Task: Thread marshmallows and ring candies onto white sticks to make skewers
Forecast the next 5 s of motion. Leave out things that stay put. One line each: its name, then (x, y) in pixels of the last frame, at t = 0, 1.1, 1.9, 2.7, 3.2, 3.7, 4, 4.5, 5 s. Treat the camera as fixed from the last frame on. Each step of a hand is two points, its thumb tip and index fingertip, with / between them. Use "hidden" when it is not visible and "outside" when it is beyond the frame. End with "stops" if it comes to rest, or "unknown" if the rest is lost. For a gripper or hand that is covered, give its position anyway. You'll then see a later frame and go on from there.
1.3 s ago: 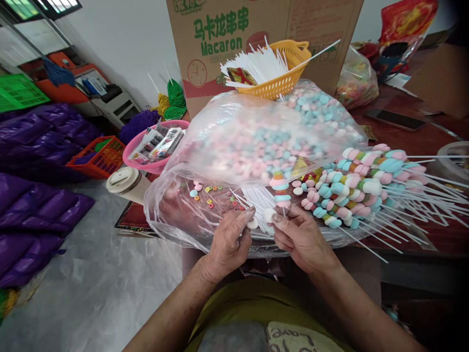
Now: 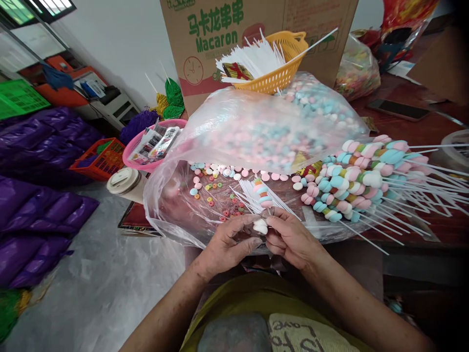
marshmallow skewer on white stick: (265, 198) (261, 231) (256, 232) (247, 229) (265, 215) hidden hidden hidden hidden
white marshmallow pair: (260, 227) (234, 208) (239, 214) (236, 213) (247, 204) hidden hidden hidden hidden
left hand: (259, 238)/(263, 221) (237, 212)/(233, 203) (237, 224)/(240, 211) (240, 201)/(244, 209) (237, 194)/(242, 196) unknown
right hand: (259, 217)/(265, 221) (277, 252)/(277, 262) (270, 254)/(263, 257) (262, 248)/(259, 257) (296, 233)/(288, 236) (294, 200)/(296, 207) (268, 206)/(271, 209) (270, 201)/(266, 201) (255, 208)/(254, 209)

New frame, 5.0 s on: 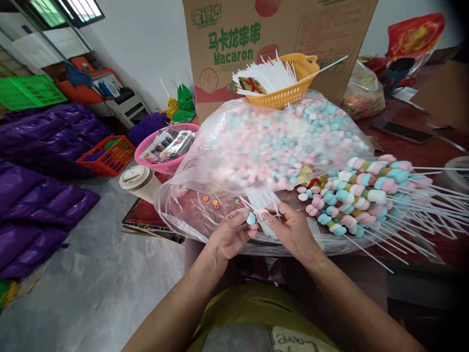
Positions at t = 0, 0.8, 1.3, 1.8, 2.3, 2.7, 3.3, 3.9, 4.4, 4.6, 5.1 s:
white skewer stick: (277, 208) (281, 217) (279, 207) (270, 227) (274, 234) (274, 233) (268, 227) (268, 223) (264, 230) (259, 226) (260, 231)
pink and blue marshmallow pair: (256, 217) (242, 213) (262, 228) (244, 220) (244, 216) (248, 217) (245, 214) (266, 223) (262, 229) (258, 226) (259, 230)
left hand: (251, 211)/(252, 211) (246, 216)/(244, 210) (259, 232)/(263, 223) (244, 221)/(245, 214) (249, 221)/(245, 213) (248, 224)/(249, 214) (250, 220)/(252, 214) (206, 199)/(210, 198) unknown
right hand: (263, 214)/(261, 215) (277, 201)/(271, 205) (277, 200)/(274, 202) (284, 231)/(268, 221) (282, 245)/(262, 223) (279, 245)/(263, 225) (277, 236)/(270, 235) (274, 228)/(276, 238) (269, 235)/(269, 245) (268, 233)/(266, 242) (271, 239)/(267, 246)

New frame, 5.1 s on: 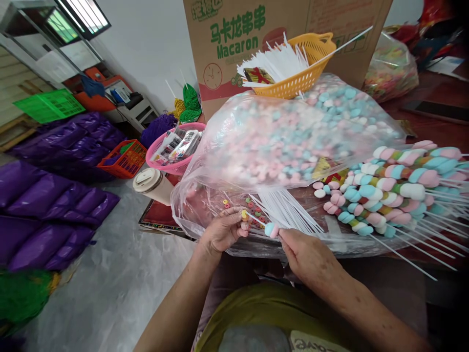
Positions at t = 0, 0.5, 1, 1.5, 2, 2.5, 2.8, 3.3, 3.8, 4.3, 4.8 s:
white skewer stick: (273, 231) (275, 232) (273, 233) (271, 233) (271, 232) (292, 188) (295, 203) (274, 207) (292, 202) (301, 200) (289, 237)
pink and blue marshmallow pair: (272, 230) (274, 232) (271, 232) (269, 232) (269, 232) (291, 188) (294, 203) (273, 206) (292, 201) (302, 198) (288, 236)
yellow ring candy: (244, 214) (243, 215) (246, 216) (247, 216) (253, 222) (287, 180) (289, 195) (268, 197) (291, 192) (303, 187) (278, 228)
blue and white marshmallow pair: hidden hidden hidden hidden hidden hidden hidden (263, 219) (277, 219) (279, 216) (255, 206)
left hand: (245, 215)/(246, 211) (243, 216)/(246, 213) (247, 216)/(251, 215) (244, 217)/(245, 209) (254, 220)/(253, 219) (248, 165)/(252, 160) (254, 186)/(254, 184) (273, 227)/(271, 214) (282, 227)/(264, 193) (284, 228)/(275, 207) (256, 213)/(252, 204)
right hand: (285, 239)/(282, 247) (287, 241)/(285, 251) (280, 240)/(278, 248) (276, 239)/(282, 253) (279, 241)/(280, 251) (292, 198)/(297, 212) (296, 212)/(302, 228) (272, 217)/(270, 217) (284, 213)/(281, 217) (283, 215)/(286, 216) (297, 249)/(288, 254)

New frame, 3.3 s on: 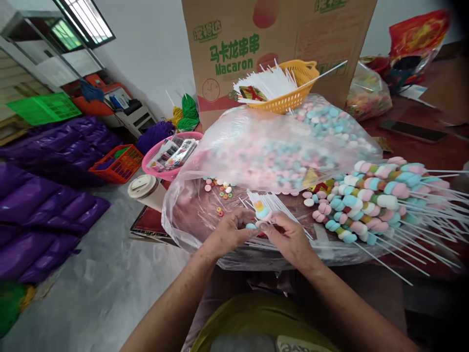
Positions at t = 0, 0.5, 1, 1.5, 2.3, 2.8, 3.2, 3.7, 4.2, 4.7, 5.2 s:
white skewer stick: (265, 214) (281, 210) (289, 208) (279, 244) (277, 248) (270, 245) (267, 241) (267, 235) (268, 235) (268, 236) (260, 237)
pink and blue marshmallow pair: (264, 213) (281, 209) (289, 206) (278, 243) (277, 248) (269, 245) (266, 241) (268, 236) (269, 236) (269, 237) (262, 238)
yellow ring candy: (259, 205) (280, 200) (291, 196) (269, 235) (268, 240) (262, 237) (260, 237) (262, 233) (263, 232) (263, 231) (255, 233)
blue and white marshmallow pair: (254, 226) (267, 227) (269, 223) (247, 213) (251, 222) (252, 226) (256, 230) (256, 228) (257, 227) (256, 225) (248, 227)
left hand: (263, 233)/(262, 222) (271, 233)/(256, 201) (273, 235)/(266, 214) (248, 220)/(244, 211) (252, 230)/(252, 218) (253, 236)/(255, 223) (257, 238)/(261, 224) (220, 179)/(222, 179) (225, 197)/(229, 194) (228, 205)/(228, 204) (236, 217)/(235, 216)
right hand: (262, 225)/(261, 224) (273, 220)/(271, 224) (273, 222)/(276, 223) (285, 255)/(277, 260) (288, 259)/(285, 266) (284, 259)/(277, 261) (281, 254)/(276, 263) (276, 244)/(277, 256) (275, 246)/(277, 259) (273, 243)/(281, 259) (272, 248)/(272, 257)

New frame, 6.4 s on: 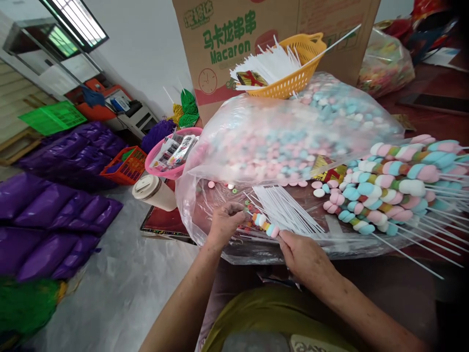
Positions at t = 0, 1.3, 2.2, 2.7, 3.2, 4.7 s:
white skewer stick: (271, 230) (277, 190) (284, 196) (274, 204) (286, 197) (279, 238)
pink and blue marshmallow pair: (273, 231) (279, 191) (278, 201) (278, 209) (289, 204) (284, 243)
yellow ring candy: (266, 226) (272, 187) (283, 191) (273, 202) (286, 195) (275, 236)
blue and white marshmallow pair: (260, 221) (267, 184) (281, 183) (264, 193) (282, 183) (268, 229)
green ring candy: (253, 216) (260, 180) (280, 174) (260, 185) (282, 174) (263, 224)
pink and white marshmallow pair: hidden (246, 203) (277, 221) (275, 222) (274, 218) (257, 219)
left hand: (247, 212)/(244, 211) (251, 205)/(250, 201) (277, 227)/(279, 215) (278, 227)/(273, 212) (282, 230)/(275, 212) (255, 227)/(260, 215)
right hand: (281, 239)/(282, 250) (280, 195)/(278, 196) (277, 210)/(280, 214) (280, 222)/(273, 218) (280, 217)/(275, 215) (294, 254)/(292, 265)

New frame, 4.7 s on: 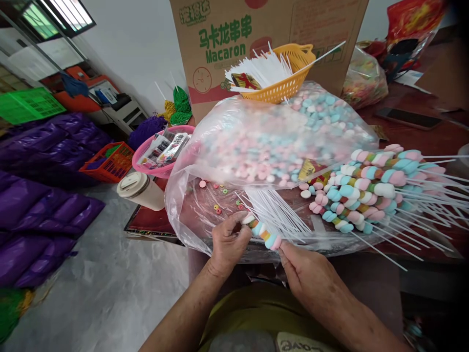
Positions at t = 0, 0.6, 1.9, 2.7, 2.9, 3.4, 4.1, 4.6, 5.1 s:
white skewer stick: (268, 238) (256, 231) (252, 228) (442, 157) stops
pink and blue marshmallow pair: (273, 242) (261, 236) (258, 235) hidden hidden hidden hidden hidden hidden
yellow ring candy: (265, 235) (255, 230) (253, 227) hidden hidden hidden hidden hidden hidden
blue and white marshmallow pair: (259, 229) (250, 224) (247, 221) hidden hidden hidden hidden hidden hidden
green ring candy: (254, 224) (246, 218) (243, 216) hidden hidden hidden hidden hidden hidden
pink and white marshmallow pair: (248, 218) (243, 214) (241, 211) hidden hidden hidden hidden hidden hidden
white skewer stick: hidden hidden hidden hidden hidden (273, 189) (277, 178) (277, 200) (280, 218)
left hand: (246, 227)/(251, 214) (242, 205)/(245, 205) (237, 189)/(246, 207) (240, 196)/(241, 195) (228, 158)/(225, 145) (231, 181)/(234, 176) (257, 180)/(257, 181) (261, 207)/(261, 199) (269, 220)/(271, 216)
right hand: (282, 253)/(280, 263) (267, 244)/(266, 256) (264, 246)/(268, 265) unknown

